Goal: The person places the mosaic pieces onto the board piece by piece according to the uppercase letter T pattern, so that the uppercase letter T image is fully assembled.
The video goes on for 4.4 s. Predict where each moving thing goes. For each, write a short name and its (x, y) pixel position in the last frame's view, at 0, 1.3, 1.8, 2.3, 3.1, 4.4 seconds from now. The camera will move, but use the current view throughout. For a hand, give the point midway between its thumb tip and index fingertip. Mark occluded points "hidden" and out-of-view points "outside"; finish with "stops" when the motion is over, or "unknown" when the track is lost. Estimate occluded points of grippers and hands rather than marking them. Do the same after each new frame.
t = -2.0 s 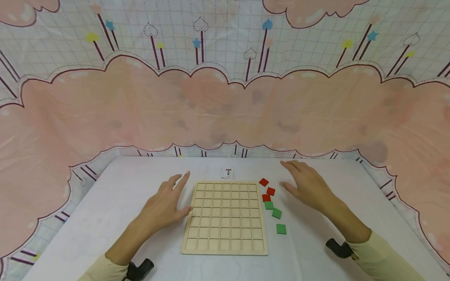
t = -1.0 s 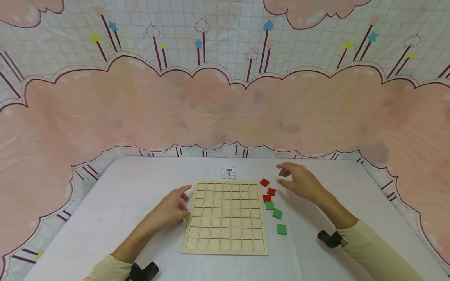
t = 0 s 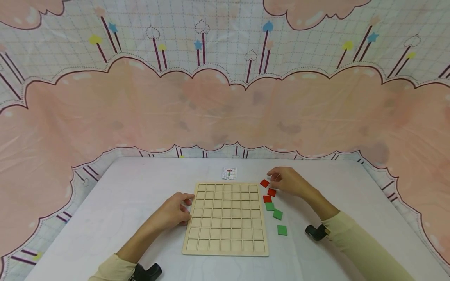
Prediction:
red square mosaic tile: (264, 183) (263, 183) (263, 183) (265, 182) (253, 180) (231, 186)
right hand: (264, 180) (258, 184) (259, 185) (260, 184) (249, 182) (227, 188)

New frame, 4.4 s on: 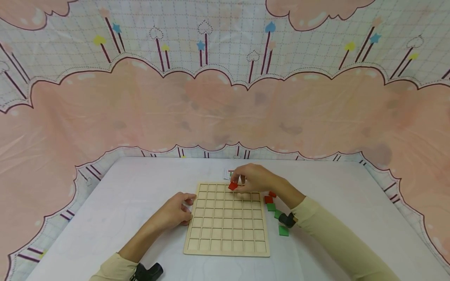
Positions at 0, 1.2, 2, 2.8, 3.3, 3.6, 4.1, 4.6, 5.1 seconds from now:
red square mosaic tile: (233, 186) (220, 195) stops
right hand: (229, 188) (215, 195) (223, 189) (243, 188) (257, 189) (262, 192) (268, 192) stops

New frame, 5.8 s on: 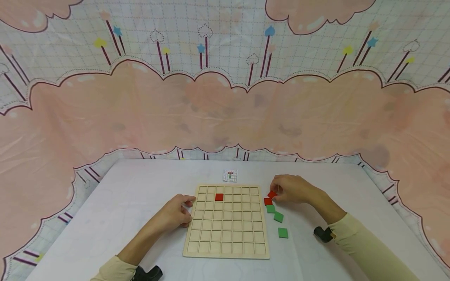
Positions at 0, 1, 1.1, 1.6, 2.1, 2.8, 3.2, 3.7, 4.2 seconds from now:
red square mosaic tile: (272, 194) (265, 190) (263, 190) (257, 189) (250, 188) (243, 189) (240, 190) (236, 192) (232, 195)
right hand: (268, 196) (259, 192) (258, 192) (251, 191) (244, 191) (237, 191) (235, 192) (230, 194) (227, 196)

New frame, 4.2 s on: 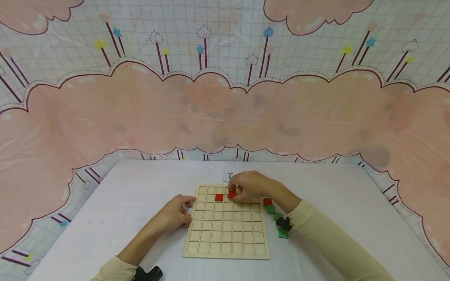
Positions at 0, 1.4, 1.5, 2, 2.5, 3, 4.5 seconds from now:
right hand: (226, 197) (225, 197) (225, 197) (231, 196) (240, 196) (249, 197) (265, 202)

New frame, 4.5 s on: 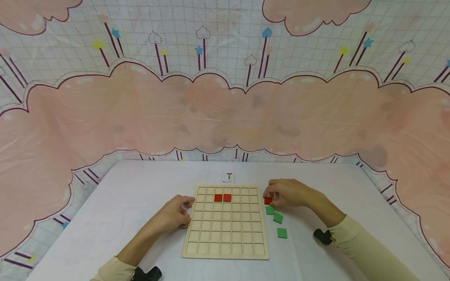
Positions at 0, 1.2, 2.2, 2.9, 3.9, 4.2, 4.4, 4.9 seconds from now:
red square mosaic tile: (268, 201) (269, 200) (260, 194) (251, 193) (242, 195) (240, 196) stops
right hand: (264, 202) (265, 202) (255, 196) (245, 196) (236, 198) (235, 198) stops

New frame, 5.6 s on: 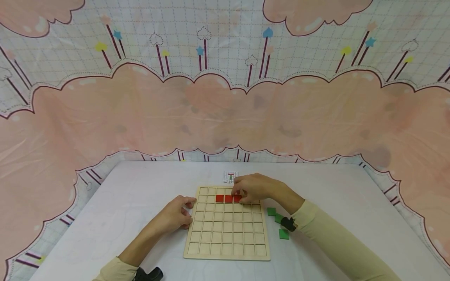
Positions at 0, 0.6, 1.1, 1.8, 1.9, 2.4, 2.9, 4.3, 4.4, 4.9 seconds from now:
right hand: (231, 200) (238, 197) (248, 199) (259, 203) (261, 204) (264, 210) (266, 213) (268, 213) (269, 213) (266, 209)

